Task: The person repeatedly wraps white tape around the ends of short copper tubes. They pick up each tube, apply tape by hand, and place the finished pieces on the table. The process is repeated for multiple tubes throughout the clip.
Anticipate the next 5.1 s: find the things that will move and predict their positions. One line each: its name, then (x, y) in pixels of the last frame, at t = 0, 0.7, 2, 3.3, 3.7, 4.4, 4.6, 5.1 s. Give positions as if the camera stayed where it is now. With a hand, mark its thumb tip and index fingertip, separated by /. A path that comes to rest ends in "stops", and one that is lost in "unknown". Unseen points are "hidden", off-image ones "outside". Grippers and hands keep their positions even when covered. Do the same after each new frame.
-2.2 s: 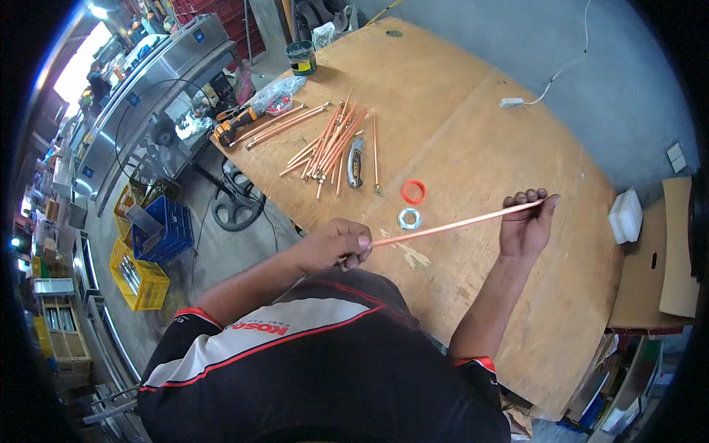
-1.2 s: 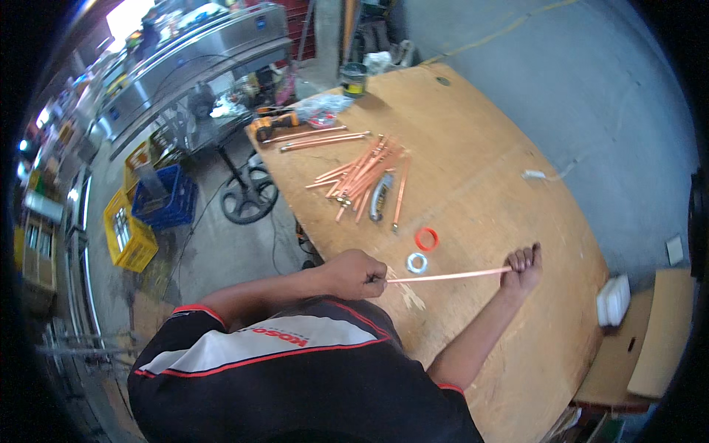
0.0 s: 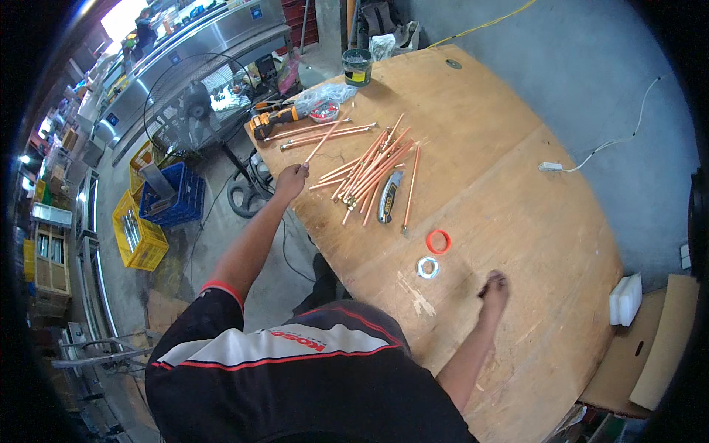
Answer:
copper tube with brass nut: hidden hidden (179, 304) (206, 375) (213, 365) (247, 326) (211, 299) (193, 252)
roll of white tape: (428, 267) (433, 270) (333, 268) (306, 380) (304, 336) (225, 212) (192, 222) (200, 234)
left hand: (306, 164)/(304, 175) (354, 185)/(351, 185) (157, 266)/(165, 259) (215, 380)/(215, 366) (224, 371)/(223, 357) (256, 325)/(255, 319) (217, 292)/(212, 293) (205, 243)/(202, 239)
right hand: (492, 275)/(490, 273) (431, 281)/(438, 265) (346, 272)/(344, 272) (325, 386)/(326, 388) (322, 342)/(334, 342) (245, 222)/(248, 216) (212, 232)/(214, 223) (218, 247)/(213, 232)

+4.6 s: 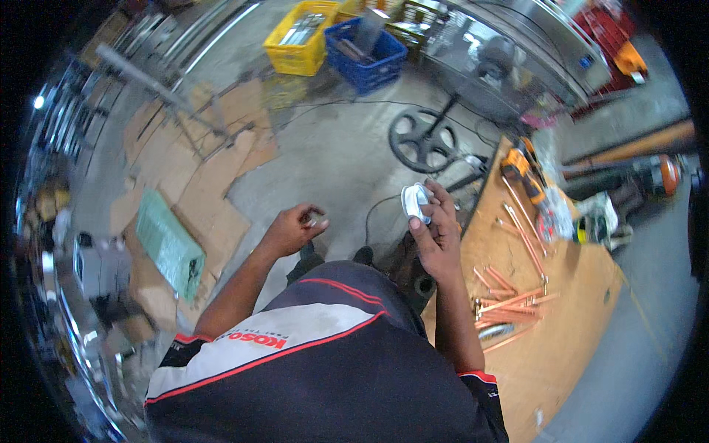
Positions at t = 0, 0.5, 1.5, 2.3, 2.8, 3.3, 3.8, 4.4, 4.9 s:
copper tube with brass nut: (312, 219) (368, 199) (350, 249) (353, 297) (346, 324) (310, 331) (299, 322) (302, 300) (305, 302)
roll of white tape: (417, 204) (406, 211) (372, 264) (366, 316) hidden hidden hidden (324, 313) hidden
left hand: (327, 225)/(318, 213) (393, 220)/(389, 201) (360, 262)/(355, 252) (348, 305)/(357, 287) (341, 332)/(342, 309) (309, 332)/(310, 337) (298, 329)/(297, 312) (296, 308)/(309, 290) (301, 311)/(311, 298)
right hand: (410, 221)/(417, 209) (391, 228)/(402, 208) (361, 267)/(368, 260) (353, 319)/(358, 303) (356, 331)/(361, 316) (320, 331)/(324, 319) (308, 330)/(311, 317) (313, 308)/(315, 291) (319, 308)/(322, 298)

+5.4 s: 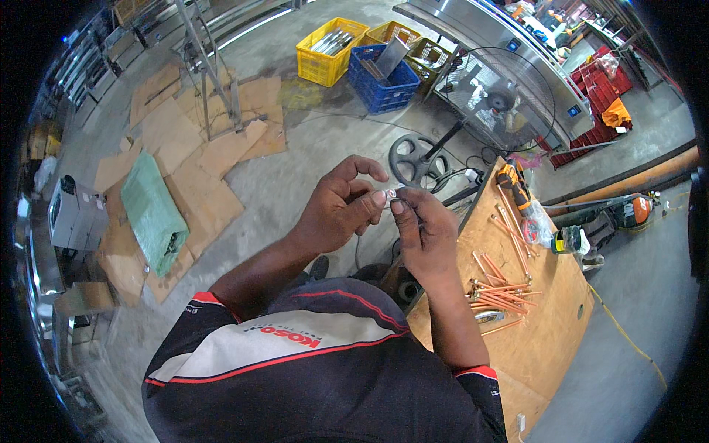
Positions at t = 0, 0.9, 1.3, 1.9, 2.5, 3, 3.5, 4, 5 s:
copper tube with brass nut: (388, 196) (394, 198) (392, 203) (391, 205) (393, 210) (401, 215) (401, 213) (406, 206) (410, 215)
roll of white tape: hidden (418, 189) (414, 196) (420, 202) (415, 208) (423, 205) (418, 203) (437, 197) (444, 198)
left hand: (383, 192)/(385, 184) (393, 205)/(395, 195) (388, 207)/(393, 201) (389, 213)/(393, 206) (389, 210)/(394, 206) (394, 213)/(402, 213) (395, 210)/(402, 198) (405, 214)/(400, 208) (404, 225)/(402, 216)
right hand: (397, 204)/(397, 197) (404, 203)/(408, 196) (400, 211)/(406, 205) (406, 217)/(411, 194) (399, 228)/(400, 210) (410, 222)/(413, 214) (405, 219)/(409, 205) (413, 215)/(420, 202) (435, 214)/(437, 205)

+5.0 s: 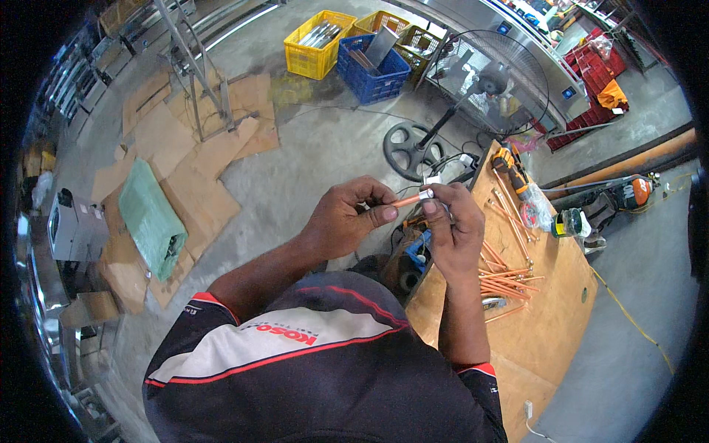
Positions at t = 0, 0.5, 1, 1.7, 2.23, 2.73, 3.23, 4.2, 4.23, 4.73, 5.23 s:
copper tube with brass nut: (399, 204) (391, 214) (395, 204) (394, 204) (398, 203) (402, 200) (405, 200) (407, 201) (406, 203) (396, 239) (422, 184)
roll of white tape: (433, 185) (428, 186) (424, 181) (413, 180) (416, 180) (420, 182) (430, 185) (439, 191) (437, 193) (481, 222) (468, 317)
left hand: (393, 215)/(391, 205) (395, 222)/(394, 211) (391, 207)/(390, 205) (389, 209)/(391, 206) (393, 202)/(393, 208) (397, 200)/(395, 205) (404, 201)/(403, 209) (401, 201)/(401, 210) (402, 200)/(401, 212) (404, 233)/(392, 233) (447, 152)/(439, 158)
right hand: (424, 201)/(427, 192) (422, 209)/(422, 200) (415, 209)/(419, 198) (410, 208)/(411, 199) (412, 206)/(415, 196) (412, 205)/(414, 196) (416, 205)/(419, 195) (413, 208)/(418, 196) (413, 209)/(418, 197) (446, 235)/(450, 228) (442, 317)/(452, 313)

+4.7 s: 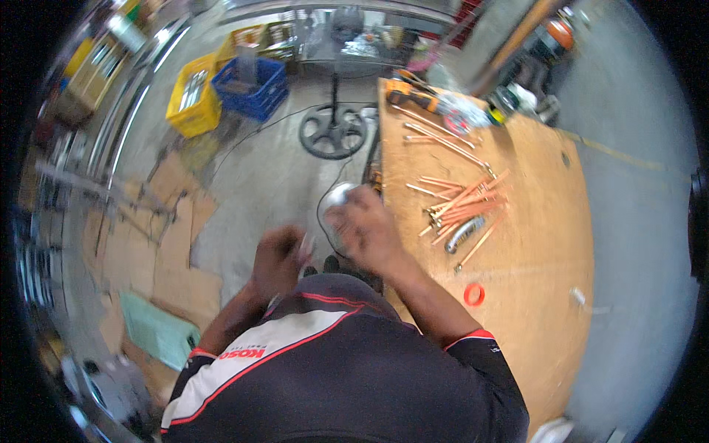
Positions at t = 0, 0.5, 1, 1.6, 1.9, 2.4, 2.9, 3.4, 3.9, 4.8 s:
copper tube with brass nut: (305, 248) (293, 186) (319, 179) (332, 171) (303, 159) (362, 223) (348, 204) (385, 242) (369, 190) (343, 220)
roll of white tape: (341, 196) (441, 264) (444, 261) stops
left hand: (305, 240)/(301, 243) (294, 142)/(296, 150) (302, 148)/(294, 150) (306, 101)/(306, 113) (252, 80)/(263, 93) (340, 163)/(337, 170) (335, 224)/(358, 190) (347, 240)/(328, 215) (288, 178)/(274, 159) (337, 218)/(333, 240)
right hand: (356, 211)/(357, 201) (428, 272)/(436, 261) (432, 267)/(437, 256) (358, 235)/(364, 221) (342, 229)/(343, 218) (335, 198)/(327, 197) (345, 207)/(356, 224) (401, 258)/(404, 255) (431, 226)/(434, 220) (352, 224)/(352, 214)

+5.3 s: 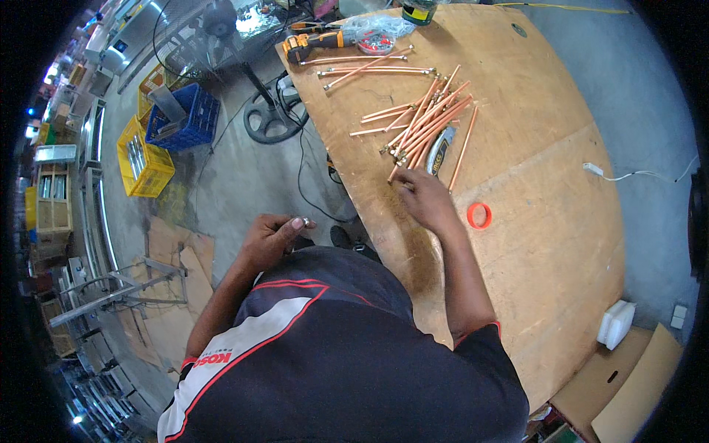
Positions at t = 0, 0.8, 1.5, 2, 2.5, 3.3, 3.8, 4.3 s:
copper tube with brass nut: (304, 224) (288, 206) (278, 193) (293, 200) (295, 194) stops
roll of white tape: (395, 192) (329, 184) (295, 199) (302, 207) (303, 203) (302, 189) stops
left hand: (303, 223)/(310, 229) (284, 208)/(305, 202) (285, 199)/(284, 182) (293, 202)/(297, 192) (289, 195)/(296, 190) (284, 190)/(288, 188) (283, 194)/(288, 191) (287, 195)/(291, 192)
right hand: (397, 195)/(395, 180) (343, 197)/(348, 186) (304, 209)/(310, 188) (304, 222)/(304, 196) (301, 202)/(299, 183) stops

